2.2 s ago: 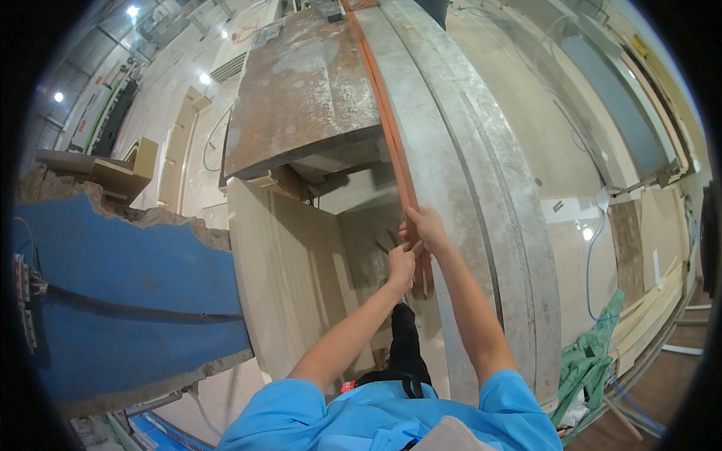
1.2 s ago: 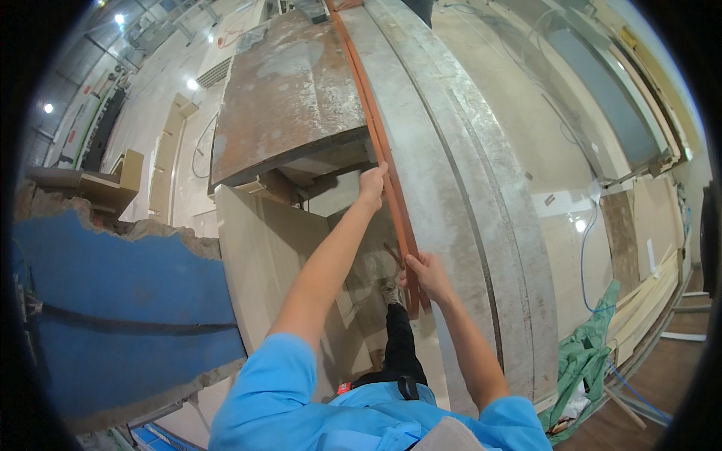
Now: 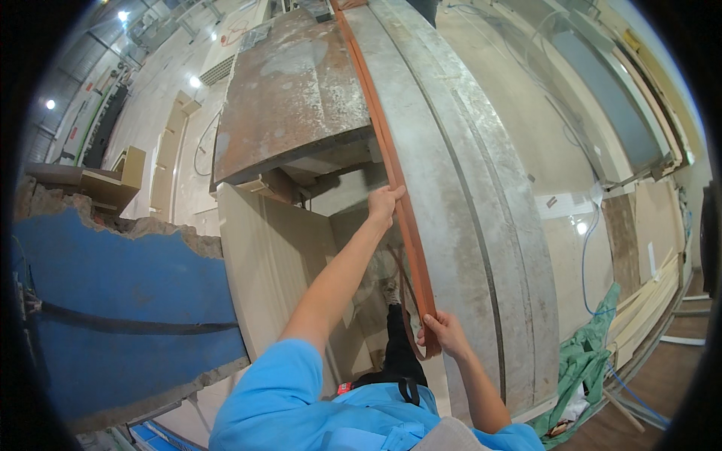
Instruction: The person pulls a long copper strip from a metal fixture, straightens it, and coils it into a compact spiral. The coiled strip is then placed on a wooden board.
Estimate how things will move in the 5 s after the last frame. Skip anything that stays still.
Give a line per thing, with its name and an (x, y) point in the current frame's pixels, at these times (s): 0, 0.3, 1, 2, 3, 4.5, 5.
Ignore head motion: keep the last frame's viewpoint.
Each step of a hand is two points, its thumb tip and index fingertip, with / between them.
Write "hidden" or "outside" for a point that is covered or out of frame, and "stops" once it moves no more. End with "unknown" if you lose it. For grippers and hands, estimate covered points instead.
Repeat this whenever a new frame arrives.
left hand: (402, 186)/(402, 189) (405, 202)/(406, 203) (410, 227)/(412, 229) (422, 270)/(424, 271) (390, 168)/(392, 173) (409, 221)/(412, 225) (412, 241)/(413, 244)
right hand: (428, 315)/(422, 323) (427, 331)/(424, 339) (412, 193)/(421, 189) (403, 218)/(400, 226) (413, 271)/(408, 276) (440, 323)/(441, 316) (403, 191)/(409, 196)

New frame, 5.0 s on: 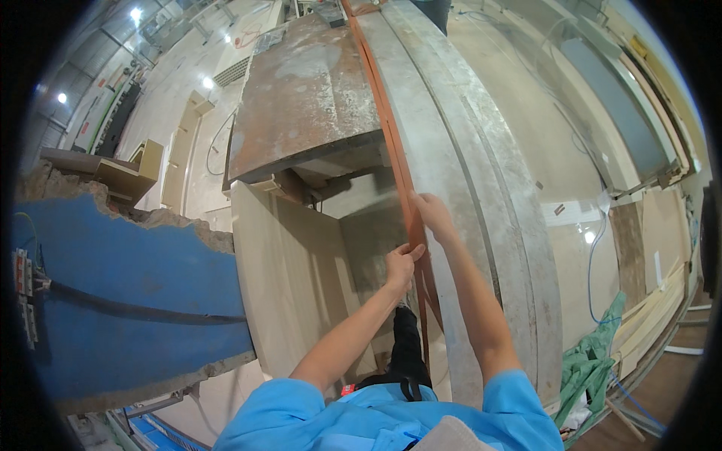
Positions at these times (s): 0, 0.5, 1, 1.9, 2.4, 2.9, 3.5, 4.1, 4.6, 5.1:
left hand: (420, 242)/(421, 245) (426, 253)/(428, 253) (430, 279)/(432, 280) (402, 173)/(404, 177) (405, 176)/(402, 178) (407, 175)/(411, 180) (410, 180)/(415, 186) (411, 178)/(413, 184) (412, 178)/(414, 184) (413, 186)/(416, 190)
right hand: (412, 193)/(418, 198) (411, 205)/(406, 212) (416, 238)/(413, 245) (422, 264)/(416, 269) (424, 275)/(418, 280) (426, 283)/(420, 289) (430, 301)/(424, 306) (434, 315)/(429, 320) (435, 320)/(430, 326) (436, 330)/(431, 335)

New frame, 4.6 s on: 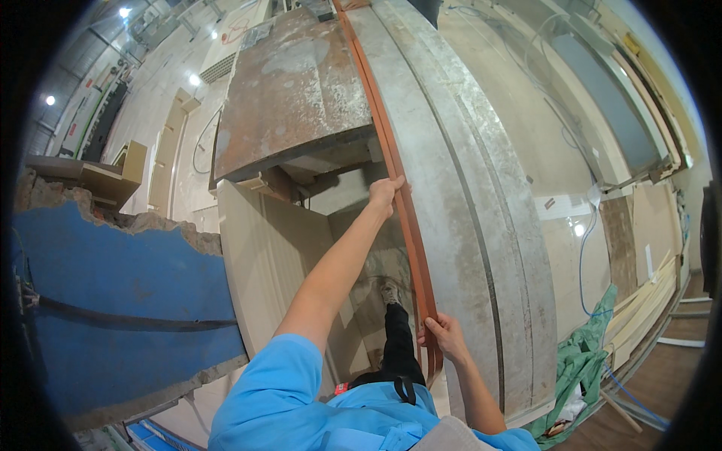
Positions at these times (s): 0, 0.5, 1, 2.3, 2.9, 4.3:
long copper-colored strip: (400, 205) (400, 211) (402, 207) (403, 210) (403, 215) (403, 223)
long copper-colored strip: (408, 205) (408, 211) (410, 207) (412, 210) (411, 215) (413, 222)
left hand: (403, 175)/(405, 180) (404, 182)/(407, 187) (404, 184)/(407, 190) (406, 183)/(408, 191) (404, 184)/(408, 189) (421, 243)/(424, 247)
right hand: (429, 319)/(424, 325) (430, 329)/(425, 334) (432, 341)/(427, 346) (433, 339)/(428, 344) (433, 337)/(428, 343) (432, 333)/(427, 338)

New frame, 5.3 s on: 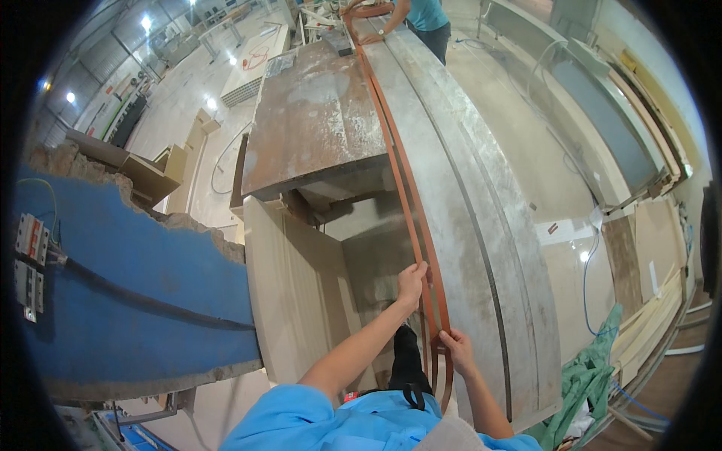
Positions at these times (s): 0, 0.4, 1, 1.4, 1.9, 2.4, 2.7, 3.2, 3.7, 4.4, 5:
long copper-colored strip: (415, 242) (409, 249) (391, 231) (376, 223) (321, 196) (273, 186) (255, 164) (252, 161) (233, 134) (205, 104) (198, 96)
long copper-colored strip: (431, 248) (446, 270) (498, 276) (513, 243) (546, 198) (573, 148) (579, 125) (575, 138) (579, 112) (584, 96) (579, 67)
left hand: (426, 262)/(431, 271) (413, 259)/(422, 269) (393, 244)/(403, 253) (375, 225)/(385, 233) (318, 199)/(325, 201) (269, 151)/(274, 153) (252, 125)/(258, 126) (245, 122)/(250, 120) (224, 92)/(231, 91) (202, 69)/(212, 65) (194, 64)/(207, 56)
right hand: (443, 332)/(436, 336) (452, 328)/(445, 332) (496, 292)/(490, 301) (511, 248)/(507, 257) (546, 188)/(542, 196) (575, 129)/(569, 134) (576, 108)/(570, 112) (573, 119)/(568, 125) (577, 95)/(569, 101) (582, 76)/(573, 86) (575, 50)/(566, 55)

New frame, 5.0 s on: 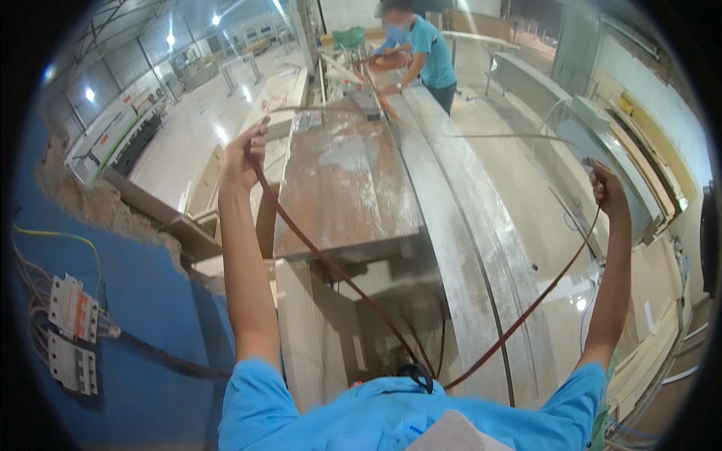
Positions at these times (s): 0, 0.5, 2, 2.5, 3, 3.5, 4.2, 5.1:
long copper-colored strip: (255, 165) (248, 128) (234, 117) (231, 126) (235, 115) (242, 105) (254, 105) (261, 118)
long copper-colored strip: (594, 171) (609, 144) (609, 125) (615, 133) (620, 136) (616, 136) (606, 126) (589, 119)
left hand: (254, 128)/(266, 120) (245, 95)/(259, 89) (230, 77)/(250, 69) (229, 89)/(250, 79) (234, 79)/(257, 69) (243, 60)/(264, 56) (254, 66)/(275, 62) (259, 77)/(276, 71)
right hand: (594, 157)/(586, 159) (611, 133)/(601, 134) (608, 112)/(597, 110) (615, 124)/(603, 122) (618, 126)/(608, 124) (618, 114)/(605, 110) (604, 114)/(593, 107) (589, 107)/(574, 103)

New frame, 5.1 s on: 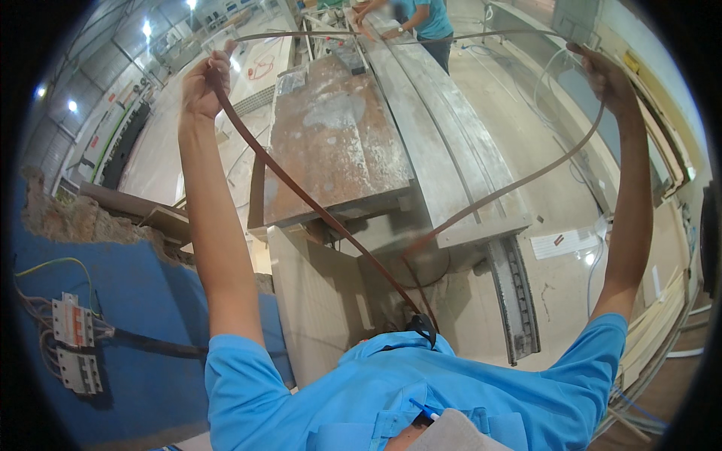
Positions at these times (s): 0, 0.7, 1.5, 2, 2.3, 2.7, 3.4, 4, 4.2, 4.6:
long copper-colored strip: (221, 95) (221, 97) (231, 109) (231, 109) (230, 112) (232, 115) (234, 170) (355, 265) (383, 277) (406, 281)
long copper-colored strip: (589, 63) (576, 57) (592, 70) (591, 69) (596, 78) (605, 84) (612, 140) (530, 263) (491, 280) (476, 288)
left hand: (211, 56)/(230, 45) (210, 59)/(227, 45) (220, 70)/(236, 59) (220, 72)/(235, 60) (218, 75)/(233, 62) (218, 74)/(234, 61) (218, 120)/(227, 103) (356, 276)/(360, 267) (385, 288)/(389, 284) (410, 290)/(413, 287)
right hand: (588, 49)/(569, 44) (574, 41)/(556, 36) (590, 56)/(574, 52) (591, 59)/(576, 54) (595, 62)/(580, 57) (602, 64)/(587, 58) (615, 121)/(602, 113) (536, 273)/(530, 270) (497, 292)/(494, 292) (480, 304)/(478, 305)

